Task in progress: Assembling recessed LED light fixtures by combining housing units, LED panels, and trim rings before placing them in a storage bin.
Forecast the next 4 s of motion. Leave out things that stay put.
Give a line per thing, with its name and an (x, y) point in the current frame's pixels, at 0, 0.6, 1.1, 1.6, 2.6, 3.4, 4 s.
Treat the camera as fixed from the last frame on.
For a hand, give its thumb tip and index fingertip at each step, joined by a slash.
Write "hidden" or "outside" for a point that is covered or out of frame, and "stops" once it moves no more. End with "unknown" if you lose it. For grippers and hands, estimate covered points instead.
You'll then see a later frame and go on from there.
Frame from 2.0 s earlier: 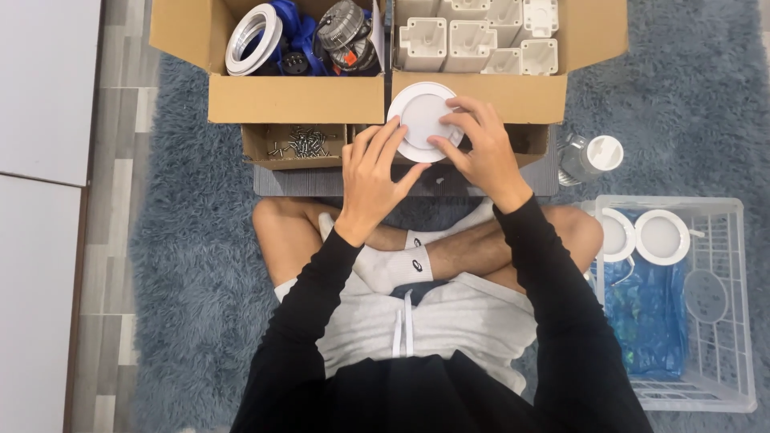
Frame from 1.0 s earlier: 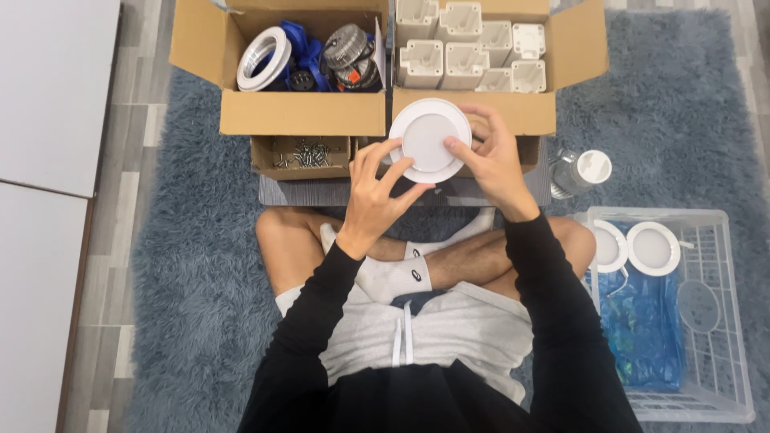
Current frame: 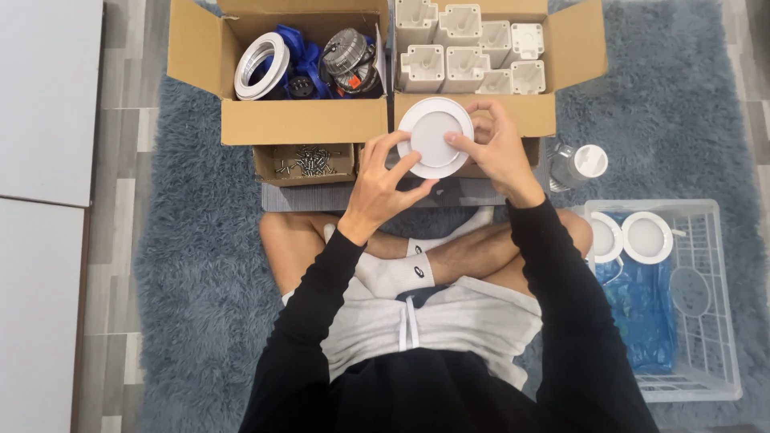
white trim ring: (434, 138) (431, 130) (432, 124) (444, 114) (444, 114) (444, 114) (436, 122)
finned grey LED housing: (345, 53) (345, 53) (345, 53) (351, 44) (449, 132) (435, 119) (431, 125)
left hand: (434, 176)/(419, 156) (429, 175)/(419, 147) (419, 170)/(410, 130) (366, 51)/(332, 33) (438, 174)/(435, 88) (422, 131)/(416, 100) (418, 134)/(416, 113)
right hand: (447, 137)/(466, 110) (450, 138)/(469, 121) (454, 141)/(475, 111) (461, 153)/(477, 120) (466, 139)/(467, 116) (450, 125)/(444, 101) (444, 133)/(439, 110)

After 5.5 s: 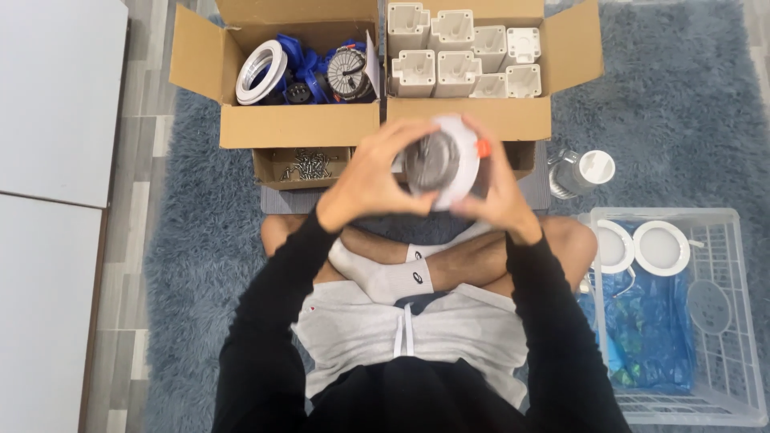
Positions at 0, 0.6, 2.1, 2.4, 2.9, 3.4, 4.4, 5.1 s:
white trim ring: (451, 162) (433, 249) (417, 268) (461, 276) (730, 276) (692, 268) (658, 241) (658, 241)
frosted diffuser disc: hidden hidden (418, 269) (462, 277) (729, 277) (691, 268) (658, 241) (658, 241)
finned grey LED housing: (430, 162) (420, 251) (399, 269) (479, 272) (585, 275) (669, 277) hidden hidden
left hand: (433, 200)/(439, 128) (419, 282)/(421, 224) (401, 271)/(413, 240) (428, 279)/(440, 246) (409, 267)/(401, 252) (411, 268)/(402, 253) (177, 294)/(183, 311) (287, 108)/(271, 97)
right hand: (443, 213)/(466, 118) (428, 300)/(434, 201) (436, 262)/(427, 232) (477, 266)/(474, 246) (732, 302)/(738, 285) (703, 288)/(705, 279) (695, 321)/(698, 338) (538, 215)/(547, 223)

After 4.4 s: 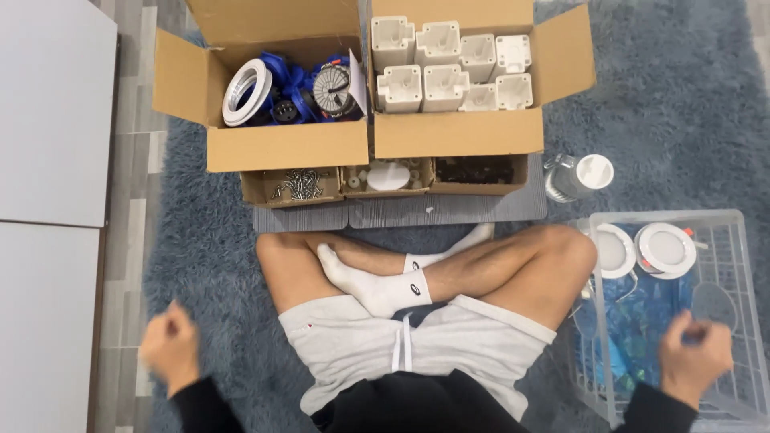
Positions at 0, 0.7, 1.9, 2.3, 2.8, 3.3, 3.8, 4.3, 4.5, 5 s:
white trim ring: (247, 91) (247, 91) hidden (331, 130) (376, 135) (397, 140) (400, 144) (400, 143) (399, 143) (393, 142)
frosted diffuser disc: (389, 176) (389, 176) (376, 150) (375, 157) (421, 132) (405, 138) (406, 143) (402, 142) stops
left hand: (170, 306)/(177, 322) (267, 119)/(250, 108) unknown
right hand: (691, 314)/(694, 331) (531, 214)/(540, 223) (358, 177)/(371, 162) (408, 161)/(377, 150) (430, 136)/(430, 106) (415, 137)/(415, 118) (411, 142)/(415, 122) (408, 144)/(411, 133) (409, 145)/(407, 135) (408, 162)/(411, 141)

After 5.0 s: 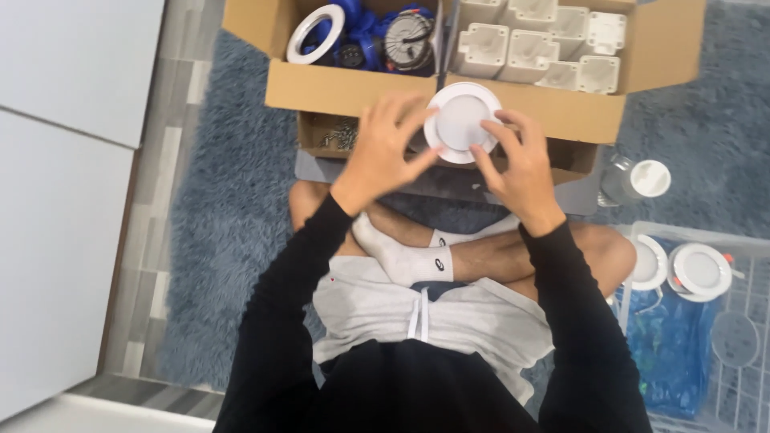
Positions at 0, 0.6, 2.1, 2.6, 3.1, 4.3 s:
white trim ring: (463, 123) (466, 119) (470, 129) (470, 123) (470, 125) (480, 126)
finned grey LED housing: (409, 40) (416, 32) (479, 117) (472, 119) (471, 122) (472, 126)
left hand: (439, 146)/(434, 105) (422, 58)/outside (466, 124)/(469, 88) (460, 123)/(457, 99) (460, 124)/(457, 100) (465, 157)/(496, 94)
right hand: (474, 147)/(484, 125) (478, 152)/(488, 128) (498, 126)/(502, 93) (482, 133)/(489, 101) (481, 134)/(488, 103) (476, 135)/(490, 109)

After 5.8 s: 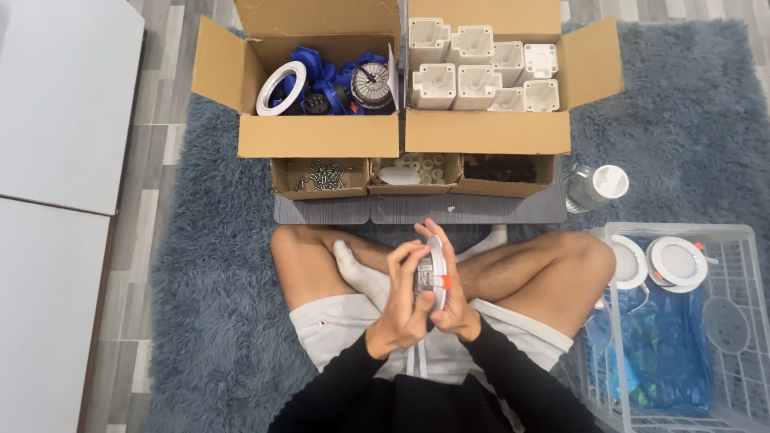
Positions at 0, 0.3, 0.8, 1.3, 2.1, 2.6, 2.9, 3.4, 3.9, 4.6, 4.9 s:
white trim ring: (439, 272) (441, 273) (451, 268) (435, 280) (426, 272) (425, 274) (439, 279) (685, 259) (630, 266) (617, 262) (617, 262)
frosted diffuser disc: hidden hidden hidden (438, 280) (426, 275) (425, 276) (439, 281) (685, 260) (629, 265) (615, 262) (615, 262)
left hand: (430, 295)/(428, 247) (441, 299)/(434, 252) (452, 300)/(439, 246) (431, 302)/(428, 252) (408, 267)/(419, 248) (408, 268)/(420, 249) (418, 273)/(427, 253) (387, 261)/(388, 244) (381, 263)/(382, 253) (353, 197)/(355, 182) (306, 101)/(295, 83)
right hand: (431, 323)/(446, 241) (446, 307)/(449, 239) (454, 286)/(451, 228) (466, 264)/(438, 239) (446, 270)/(440, 255) (443, 275)/(439, 265) (463, 273)/(458, 260) (715, 273)/(701, 248) (653, 274)/(647, 269) (644, 252)/(666, 246) (569, 215)/(571, 200)

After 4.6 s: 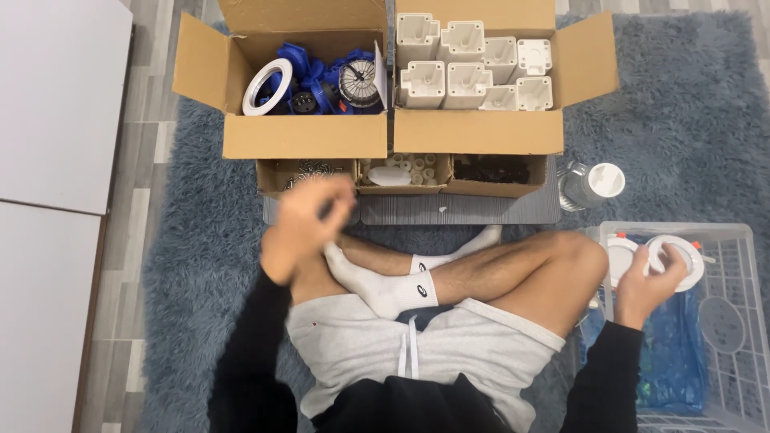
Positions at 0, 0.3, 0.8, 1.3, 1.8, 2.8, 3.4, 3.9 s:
white trim ring: (267, 88) (267, 88) (269, 71) (325, 123) (343, 136) (394, 153) stops
frosted diffuser disc: (389, 176) (389, 176) (389, 176) (369, 176) (371, 178) (401, 148) stops
left hand: (346, 200)/(349, 185) (295, 103)/(284, 85) (275, 81)/(272, 62) (313, 128)/(311, 101) (332, 154)/(323, 121) (391, 184)/(371, 154) (396, 186)/(374, 153) (397, 186)/(377, 150)
right hand: (641, 250)/(663, 244) (566, 215)/(569, 201) (373, 200)/(384, 174) (363, 188)/(364, 180) (370, 191)/(375, 177) (416, 140)/(422, 122) (416, 141)/(421, 130) (406, 149)/(412, 138)

